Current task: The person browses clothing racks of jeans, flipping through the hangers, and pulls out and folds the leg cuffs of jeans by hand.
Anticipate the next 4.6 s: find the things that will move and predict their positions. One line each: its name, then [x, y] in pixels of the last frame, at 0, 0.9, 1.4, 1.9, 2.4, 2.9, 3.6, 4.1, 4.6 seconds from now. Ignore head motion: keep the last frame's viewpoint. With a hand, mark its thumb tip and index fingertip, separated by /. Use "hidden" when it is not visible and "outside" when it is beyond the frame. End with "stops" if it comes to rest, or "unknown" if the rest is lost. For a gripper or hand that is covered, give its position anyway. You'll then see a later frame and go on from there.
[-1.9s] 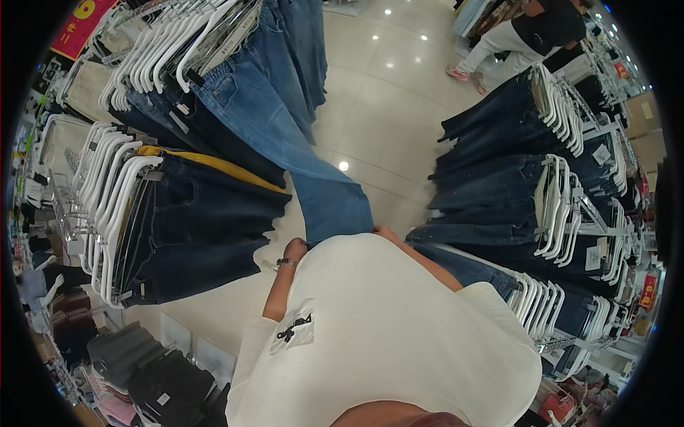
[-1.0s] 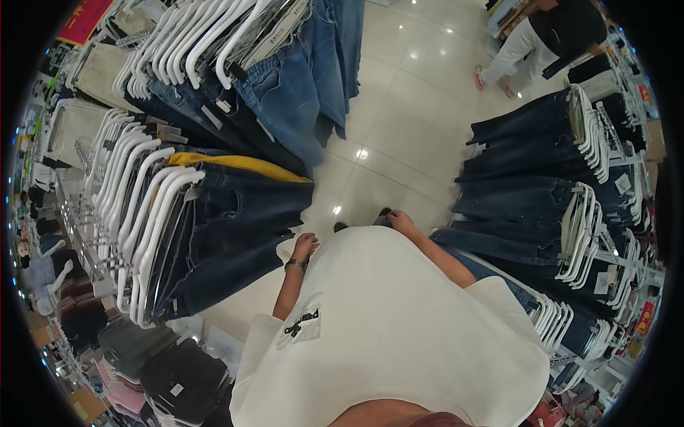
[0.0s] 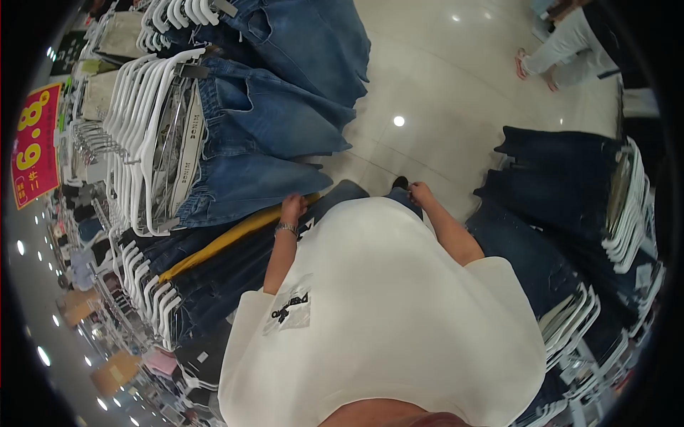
faded medium blue jeans: [305, 48] [305, 48] [305, 48] [305, 48] [315, 64] outside outside outside outside
left hand: [300, 192]/[301, 193] [307, 152]/[298, 147] [339, 104]/[330, 106] [324, 60]/[316, 70] [337, 63]/[335, 68] outside outside outside outside
right hand: [408, 187]/[407, 189] [425, 109]/[423, 113] [446, 52]/[443, 56] [411, 14]/[410, 18] outside outside outside outside outside

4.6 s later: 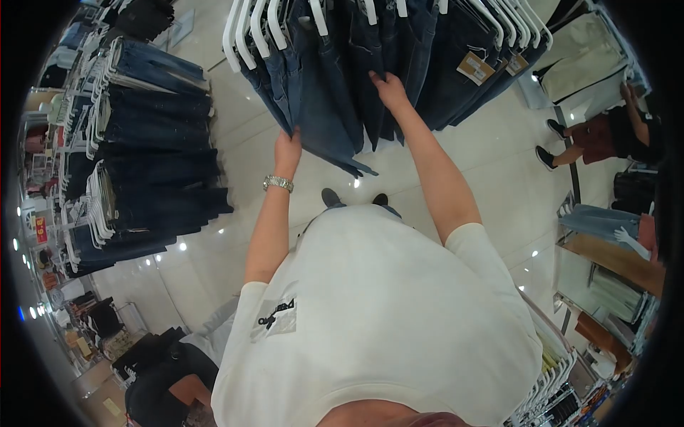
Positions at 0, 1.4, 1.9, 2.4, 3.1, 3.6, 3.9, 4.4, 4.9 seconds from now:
faded medium blue jeans: [274, 101] [257, 90] stops
dark navy jeans: [367, 64] [327, 68] [306, 88] [314, 76] [330, 73] [316, 83] [311, 84] [297, 89] [302, 93]
dark blue jeans with stitched cuffs: [395, 64] [395, 64] [368, 79] [381, 72] [397, 74] [420, 87] [423, 79] [392, 91] [375, 116]
left hand: [296, 127]/[292, 121] [337, 88]/[327, 83] [312, 84]/[314, 85] [313, 84]/[315, 85] [298, 83]/[295, 87] [289, 82]/[289, 87] [289, 83]/[288, 96] [294, 94]/[295, 92] [298, 105]/[293, 101]
right hand: [369, 73]/[375, 76] [332, 117]/[333, 114] [369, 70]/[392, 59] [386, 86]/[393, 97] [427, 90]/[420, 95] [465, 88]/[457, 86] [466, 88]/[457, 85] [427, 104]/[415, 103] [412, 116]/[392, 111]

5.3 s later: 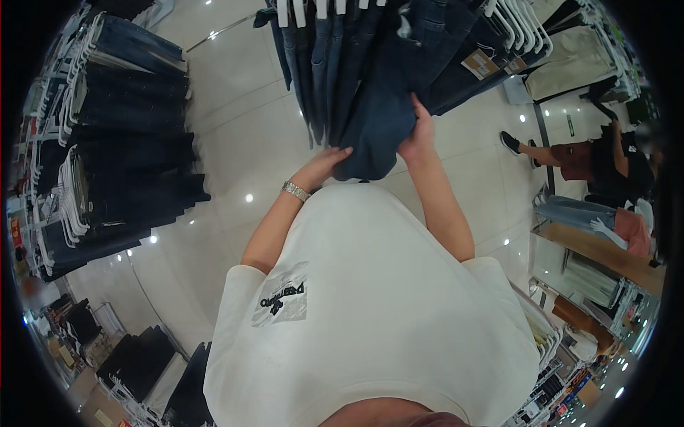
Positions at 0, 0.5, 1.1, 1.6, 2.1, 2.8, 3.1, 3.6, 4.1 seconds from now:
dark blue jeans with stitched cuffs: [385, 107] [376, 109] [368, 109] [374, 108] [375, 112] [373, 111] [362, 119] [363, 124] [364, 107]
left hand: [347, 143]/[356, 150] [309, 127]/[320, 128] [312, 130]/[325, 129] [308, 123]/[319, 123] [310, 121]/[325, 118] [311, 130]/[323, 124] [300, 125]/[309, 122] [305, 126]/[324, 121] [322, 129]/[334, 124]
right hand: [412, 94]/[389, 90] [436, 97]/[418, 89] [365, 149]/[361, 138] [384, 133]/[387, 123] [417, 110]/[400, 108] [375, 153]/[371, 136] [380, 143]/[376, 140] [410, 112]/[386, 114] [405, 103]/[379, 97]

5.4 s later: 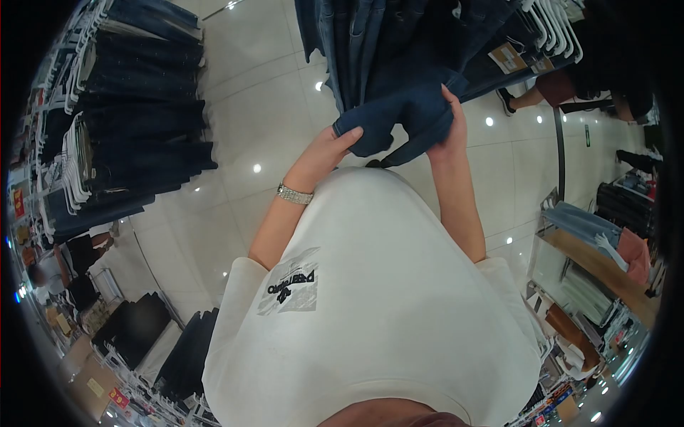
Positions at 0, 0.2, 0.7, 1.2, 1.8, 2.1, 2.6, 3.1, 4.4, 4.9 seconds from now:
faded medium blue jeans: [308, 30] [308, 30] [308, 30] [308, 30] [308, 30] [308, 30] [308, 30] [308, 30] [308, 30] [355, 50]
dark navy jeans: [379, 43] [379, 43] [379, 43] [379, 43] [379, 43] [379, 43] [379, 43] [379, 43] [413, 33] [414, 26]
dark blue jeans with stitched cuffs: [401, 101] [387, 103] [390, 95] [371, 93] [372, 97] [387, 116] [374, 106] [378, 107] [443, 16] [443, 16]
left hand: [355, 122]/[369, 117] [338, 101]/[352, 98] [338, 85]/[353, 82] [313, 84]/[326, 82] [305, 87]/[322, 86] [332, 113]/[347, 111] [322, 103]/[338, 105] [320, 99]/[337, 102] [346, 97]/[332, 79] [341, 25]/[334, 21]
right hand: [445, 89]/[424, 83] [441, 88]/[422, 82] [383, 126]/[385, 109] [417, 112]/[412, 106] [436, 94]/[416, 91] [448, 90]/[422, 85] [397, 120]/[394, 108] [437, 100]/[417, 99] [404, 26]/[407, 18] [384, 32]/[385, 19]

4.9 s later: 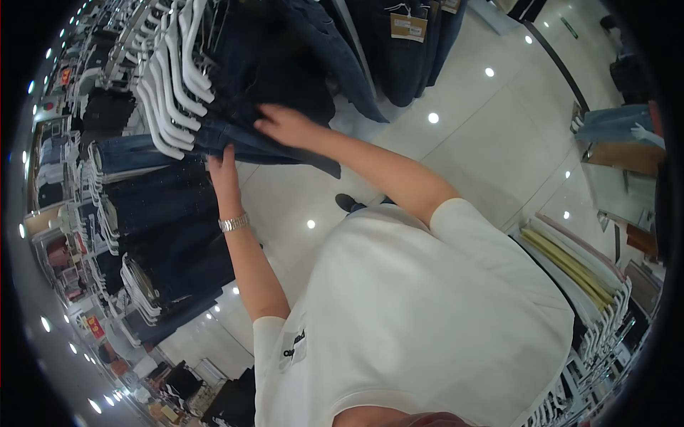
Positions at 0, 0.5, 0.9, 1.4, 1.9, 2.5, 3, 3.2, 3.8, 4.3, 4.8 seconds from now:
faded medium blue jeans: [248, 157] [248, 155] [254, 155] [251, 158] [231, 123] [243, 105] [238, 105] [246, 98] stops
dark blue jeans with stitched cuffs: [301, 59] [301, 59] [276, 94] [306, 91] hidden hidden hidden hidden hidden hidden hidden
deep blue jeans: [337, 53] [306, 49] [296, 53] [348, 54] [325, 92] hidden hidden hidden hidden hidden hidden
left hand: [229, 143]/[227, 139] [227, 139]/[230, 134] [229, 143]/[233, 142] [225, 145]/[228, 142] [250, 127]/[244, 123] [262, 147]/[245, 116] [234, 162]/[235, 133] [218, 145]/[225, 131] [192, 104]/[196, 94] [179, 148]/[182, 146] [171, 197]/[174, 198]
right hand: [258, 124]/[259, 107] [306, 78]/[312, 73] [277, 98]/[273, 90] [371, 37]/[374, 43] [324, 84]/[323, 81] [296, 126]/[303, 123] [313, 130]/[329, 135] [327, 129]/[343, 139] [267, 135]/[271, 142] [243, 139]/[247, 142] [203, 135]/[208, 138]

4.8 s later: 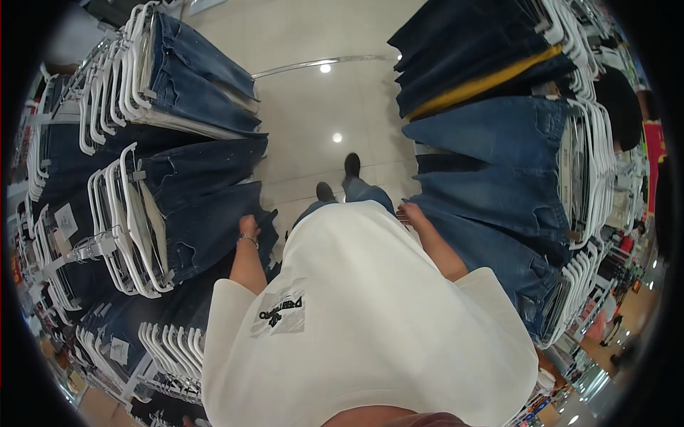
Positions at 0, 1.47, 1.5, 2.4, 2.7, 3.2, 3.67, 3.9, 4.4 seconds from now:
blue jeans with frayed waistband: [198, 83] [198, 99] [199, 99] [223, 105] [224, 101] [206, 102] [212, 102] [206, 122] [207, 125]
left hand: [253, 213]/[254, 214] [184, 105]/[185, 111] [184, 104]/[186, 110] [214, 89]/[226, 103] [254, 92]/[252, 107] [257, 70]/[256, 76] [162, 1]/[152, 5] outside outside
right hand: [399, 205]/[396, 208] [271, 31]/[272, 36] [264, 29]/[266, 35] [211, 24]/[206, 33] [203, 20]/[196, 27] [179, 31]/[175, 39] [203, 36]/[204, 40] [204, 35]/[204, 39] [184, 30]/[180, 35]

